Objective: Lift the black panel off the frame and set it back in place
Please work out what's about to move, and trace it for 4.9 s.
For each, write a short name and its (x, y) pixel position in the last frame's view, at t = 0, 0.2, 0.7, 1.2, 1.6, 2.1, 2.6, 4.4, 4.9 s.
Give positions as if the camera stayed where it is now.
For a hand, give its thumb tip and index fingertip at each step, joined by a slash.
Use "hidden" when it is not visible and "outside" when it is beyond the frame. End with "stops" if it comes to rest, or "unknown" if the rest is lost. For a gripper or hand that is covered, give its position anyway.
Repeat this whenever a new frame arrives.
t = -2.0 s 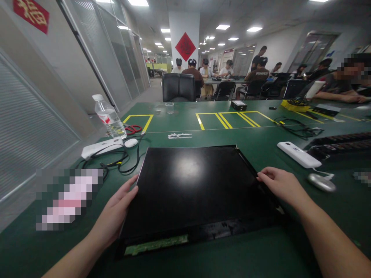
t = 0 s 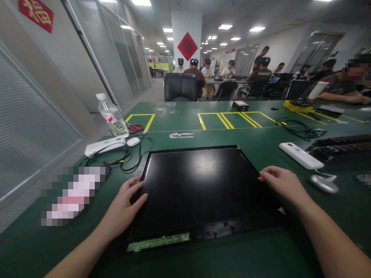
left hand: (147, 192)/(148, 183) (147, 192)/(148, 184) (152, 210)/(154, 187) (142, 230)/(160, 218) (143, 231)/(158, 221) (141, 230)/(141, 234) (141, 230)/(138, 237) (140, 196)/(139, 194) (141, 197)/(145, 189)

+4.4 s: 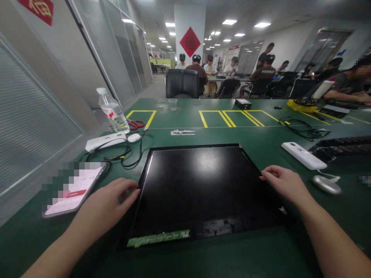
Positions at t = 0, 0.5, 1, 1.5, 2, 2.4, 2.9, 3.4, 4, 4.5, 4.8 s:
left hand: (140, 193)/(139, 190) (141, 193)/(145, 185) (141, 193)/(146, 186) (140, 194)/(145, 186) (140, 193)/(135, 196) (139, 191)/(134, 200) (139, 184)/(126, 194) (141, 182)/(128, 192) (145, 183)/(127, 191) (144, 185)/(129, 189) (145, 186)/(132, 182)
right hand: (263, 172)/(262, 177) (263, 172)/(262, 178) (262, 171)/(261, 176) (263, 171)/(261, 174) (266, 170)/(264, 175) (261, 177)/(260, 176) (260, 177)/(260, 176) (258, 177)/(260, 177) stops

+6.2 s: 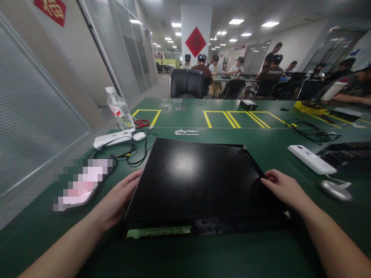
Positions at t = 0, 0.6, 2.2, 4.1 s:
flat black panel: (202, 178) (203, 179) (204, 173) (315, 155)
left hand: (151, 183)/(149, 170) (147, 178)/(153, 171) (147, 191)/(146, 167) (161, 202)/(169, 188)
right hand: (262, 179)/(264, 178) (262, 179)/(264, 179) (265, 170)/(262, 168) (334, 174)/(359, 173)

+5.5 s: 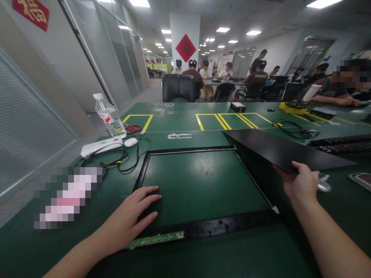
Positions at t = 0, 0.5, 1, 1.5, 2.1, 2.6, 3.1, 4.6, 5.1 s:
flat black panel: (281, 150) (281, 149) (247, 145) (200, 173) (174, 174) (184, 177) (189, 180) (193, 182) (193, 182)
left hand: (154, 212)/(163, 199) (154, 211)/(162, 199) (127, 178)/(141, 172) (119, 179)/(129, 167) (116, 183)/(118, 162) (130, 182)/(131, 166) (139, 185)/(140, 169) (147, 190)/(145, 174) (146, 189)/(141, 169)
right hand: (289, 163)/(309, 161) (289, 162)/(306, 158) (297, 166)/(299, 151) (275, 175)/(265, 160) (256, 174)/(250, 165) (258, 171)/(260, 170) (259, 171)/(261, 172) (255, 175)/(256, 179) (255, 174)/(256, 178)

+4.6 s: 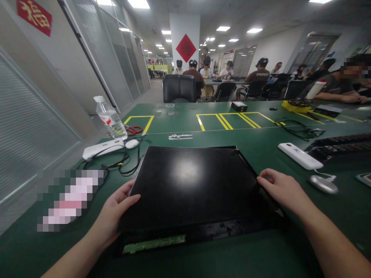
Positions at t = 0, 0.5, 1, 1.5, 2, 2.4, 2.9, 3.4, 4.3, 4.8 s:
left hand: (146, 194)/(145, 177) (146, 193)/(141, 172) (145, 194)/(140, 174) (144, 193)/(140, 175) (145, 195)/(143, 175) (137, 187)/(142, 174) (145, 195)/(145, 183) (145, 196)/(145, 184) (141, 229)/(154, 210) (135, 235)/(147, 233)

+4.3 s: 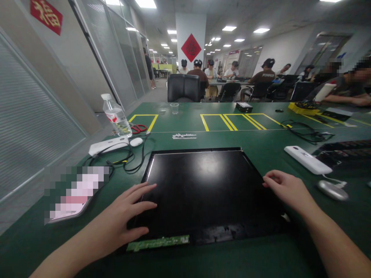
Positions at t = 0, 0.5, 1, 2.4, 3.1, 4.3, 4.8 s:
left hand: (146, 227)/(159, 209) (140, 233)/(152, 232) (137, 231)/(152, 228) (137, 230)/(152, 234) (142, 199)/(135, 203) (139, 190)/(131, 202) (139, 188)/(125, 194)

